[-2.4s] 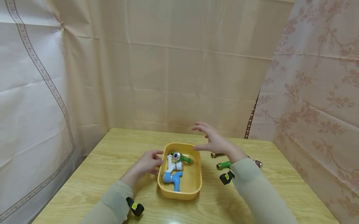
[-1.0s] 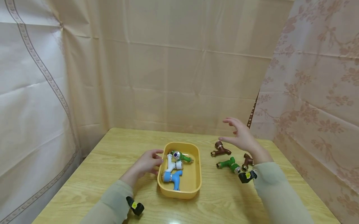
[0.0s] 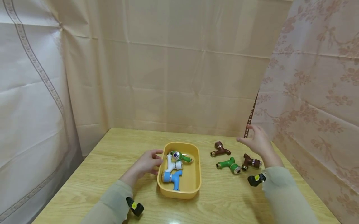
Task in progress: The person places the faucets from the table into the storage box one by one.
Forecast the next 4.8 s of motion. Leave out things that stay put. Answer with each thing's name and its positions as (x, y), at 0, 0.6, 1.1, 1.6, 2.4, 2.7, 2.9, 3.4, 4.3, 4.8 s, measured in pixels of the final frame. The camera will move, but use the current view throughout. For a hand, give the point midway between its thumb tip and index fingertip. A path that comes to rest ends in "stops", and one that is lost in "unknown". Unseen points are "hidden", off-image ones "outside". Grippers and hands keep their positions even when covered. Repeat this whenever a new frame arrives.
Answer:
right hand: (242, 131) (247, 138) (251, 144) (254, 151) (253, 158) (251, 159) stops

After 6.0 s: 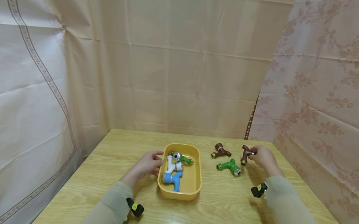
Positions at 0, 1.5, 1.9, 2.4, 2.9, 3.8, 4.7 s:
brown faucet: (247, 153) (227, 150) (221, 150) (215, 150) (208, 150) (198, 155) (192, 160)
right hand: (250, 154) (230, 150) (223, 150) (217, 150) (210, 150) (199, 155) (194, 159)

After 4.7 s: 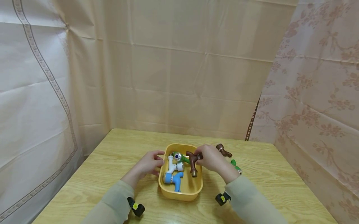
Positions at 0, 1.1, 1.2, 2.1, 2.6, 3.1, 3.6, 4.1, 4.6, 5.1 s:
brown faucet: (194, 160) (190, 170) stops
right hand: (195, 159) (191, 164) (191, 163) (192, 158) (197, 152) (206, 145) (213, 143) (220, 143) (225, 147) (228, 152)

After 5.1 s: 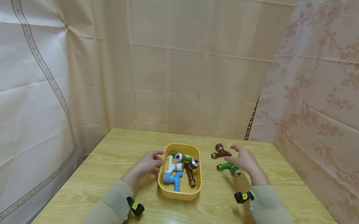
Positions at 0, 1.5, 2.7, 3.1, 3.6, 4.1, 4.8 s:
right hand: (227, 152) (230, 162) (230, 166) (231, 167) stops

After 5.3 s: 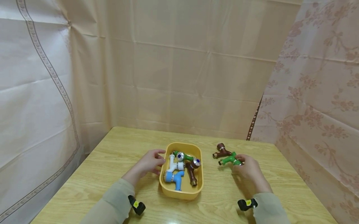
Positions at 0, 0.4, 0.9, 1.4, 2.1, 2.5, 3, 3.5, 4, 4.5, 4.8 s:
green faucet: (231, 159) (231, 156) (231, 153) (233, 149) (230, 151) (225, 151) (220, 151) (216, 149) (213, 148) (208, 147) (204, 147)
right hand: (235, 162) (235, 159) (235, 155) (237, 152) (233, 153) (229, 154) (225, 153) (221, 151) (217, 149) (212, 148) (209, 148)

